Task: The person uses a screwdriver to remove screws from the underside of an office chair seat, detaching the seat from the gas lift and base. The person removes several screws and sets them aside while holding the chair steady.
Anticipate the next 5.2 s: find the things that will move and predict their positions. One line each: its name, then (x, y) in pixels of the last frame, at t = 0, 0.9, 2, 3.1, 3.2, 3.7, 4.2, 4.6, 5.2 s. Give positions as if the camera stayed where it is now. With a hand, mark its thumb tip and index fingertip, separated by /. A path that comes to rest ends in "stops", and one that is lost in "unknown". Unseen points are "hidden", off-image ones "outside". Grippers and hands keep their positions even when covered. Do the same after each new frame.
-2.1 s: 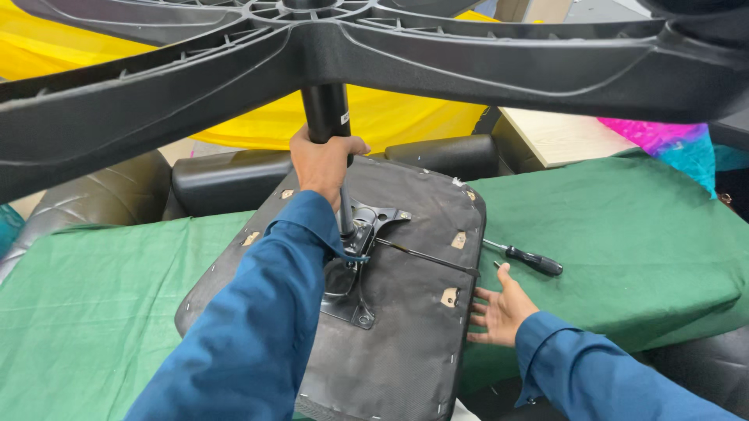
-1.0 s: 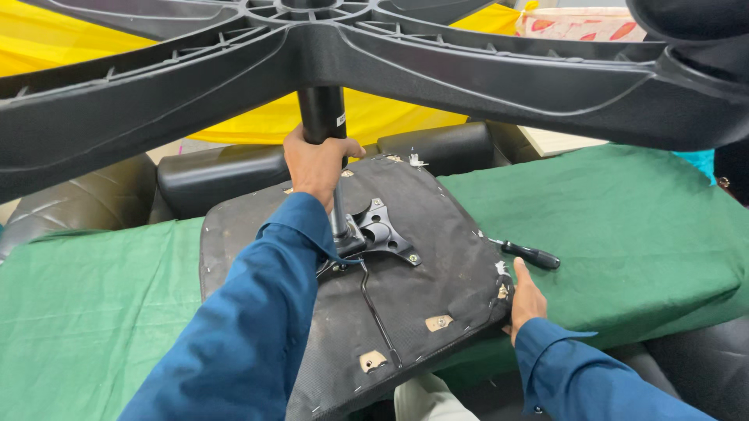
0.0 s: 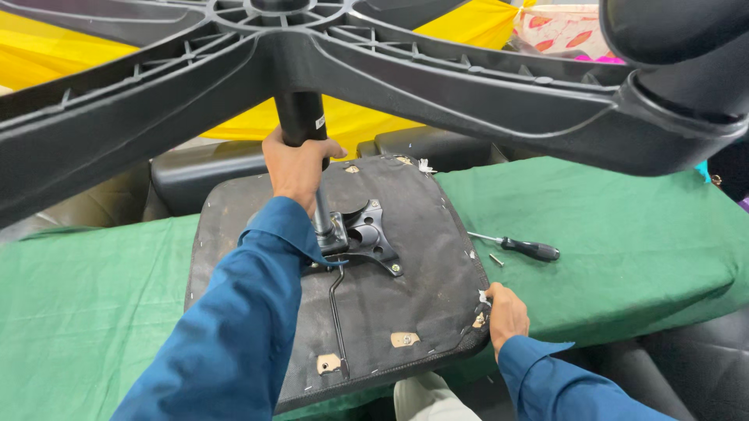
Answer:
black-handled screwdriver: (516, 246) (516, 246) (516, 246) (513, 207) (498, 206) (470, 278) (426, 317) (424, 321) (412, 314)
left hand: (339, 151)/(318, 136) (337, 153)/(315, 136) (331, 244)/(301, 225) (338, 276)/(322, 255) (339, 276)/(323, 257) (353, 298)/(335, 272) (355, 307)/(340, 273) stops
right hand: (494, 289)/(485, 298) (483, 288)/(480, 291) (489, 267)/(496, 253) (515, 215)/(529, 207) (503, 213)/(516, 204) (479, 223)/(502, 215) (427, 266)/(448, 251) (425, 272)/(445, 259) (410, 278)/(423, 262)

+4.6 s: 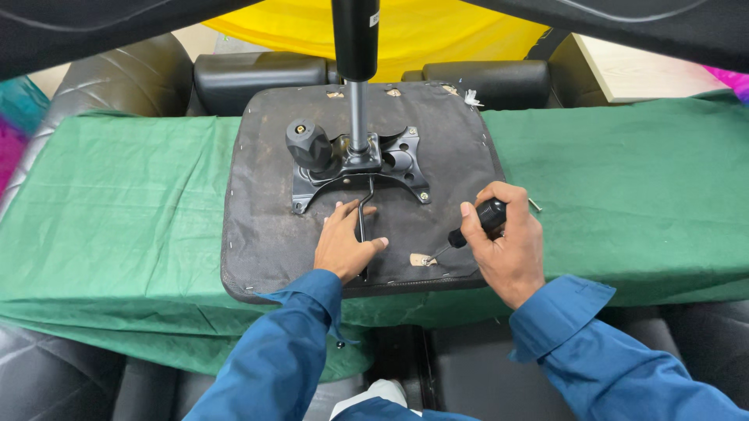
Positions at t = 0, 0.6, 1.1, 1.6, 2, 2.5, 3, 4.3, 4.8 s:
black-handled screwdriver: (466, 233) (454, 229) (453, 229) (451, 220) stops
left hand: (384, 243)/(372, 210) (379, 246)/(375, 209) (378, 249)/(369, 211) (376, 249)/(368, 213) (377, 247)/(363, 207) (364, 247)/(364, 210) (361, 244)/(363, 206) (427, 276)/(421, 247) (422, 264)/(420, 258)
right hand: (463, 207)/(486, 196) (447, 212)/(464, 196) (445, 214)/(450, 183) (447, 206)/(461, 182) (457, 201)/(461, 169) (467, 191)/(468, 171) (457, 201)/(462, 172) (457, 187)/(465, 171) (459, 187)/(460, 169)

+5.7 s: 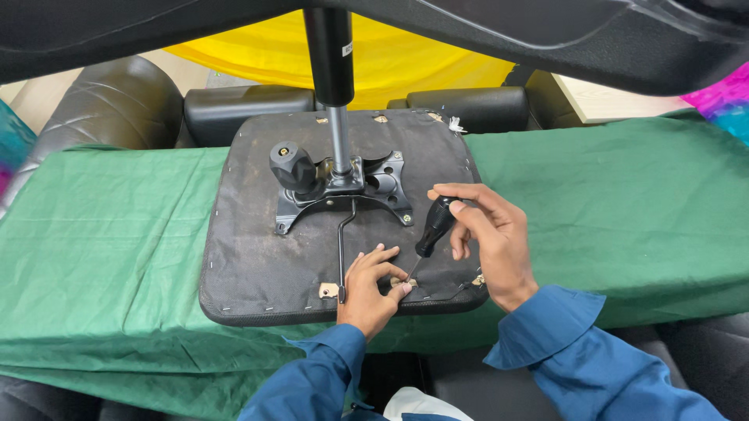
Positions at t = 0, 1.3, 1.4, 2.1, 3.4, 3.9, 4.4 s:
right hand: (455, 207)/(439, 190) (457, 203)/(442, 181) (452, 202)/(440, 189) (450, 202)/(441, 186) (442, 212)/(438, 197) (436, 218)/(431, 203) (446, 212)/(429, 203)

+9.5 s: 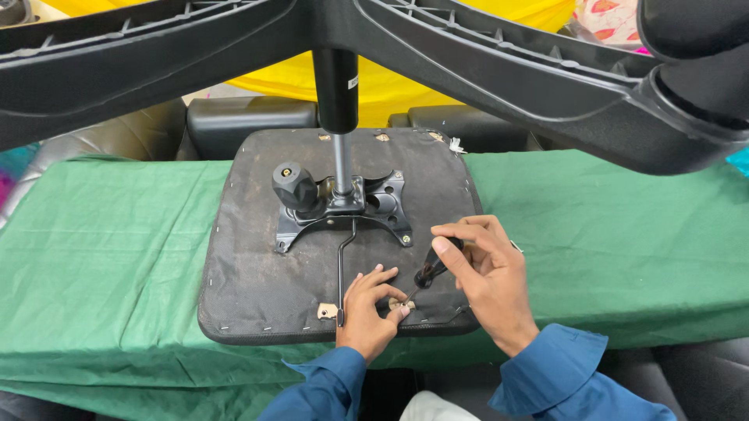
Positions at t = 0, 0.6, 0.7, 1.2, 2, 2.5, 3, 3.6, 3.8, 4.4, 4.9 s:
right hand: (438, 244)/(435, 230) (438, 244)/(433, 227) (444, 243)/(435, 225) (446, 241)/(434, 222) (442, 251)/(430, 236) (448, 242)/(435, 234) (450, 237)/(435, 227) (456, 235)/(432, 225) (433, 242)/(429, 224) (434, 233)/(431, 213) (438, 237)/(432, 224)

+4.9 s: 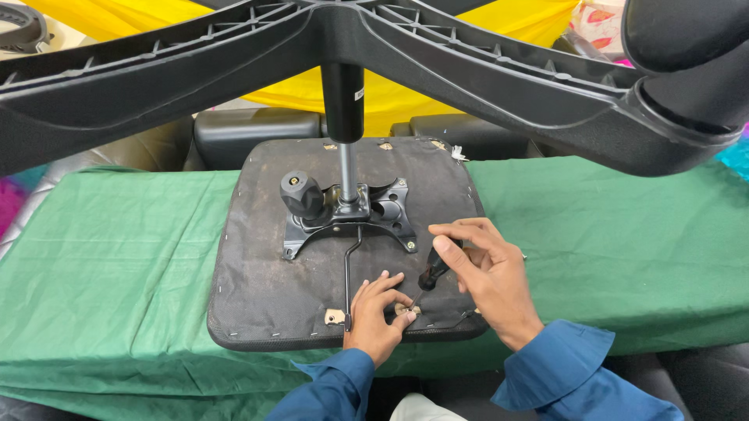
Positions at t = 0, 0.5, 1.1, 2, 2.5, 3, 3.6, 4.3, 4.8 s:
black-handled screwdriver: (432, 272) (437, 270) (435, 272) (433, 267) (446, 267) (533, 218) (539, 249) stops
right hand: (442, 247)/(436, 233) (458, 243)/(439, 230) (460, 242)/(434, 229) (447, 246)/(440, 223) (458, 242)/(456, 214) (585, 231)/(580, 233) (567, 273)/(552, 274) (474, 255)/(477, 252) (410, 310)/(409, 300)

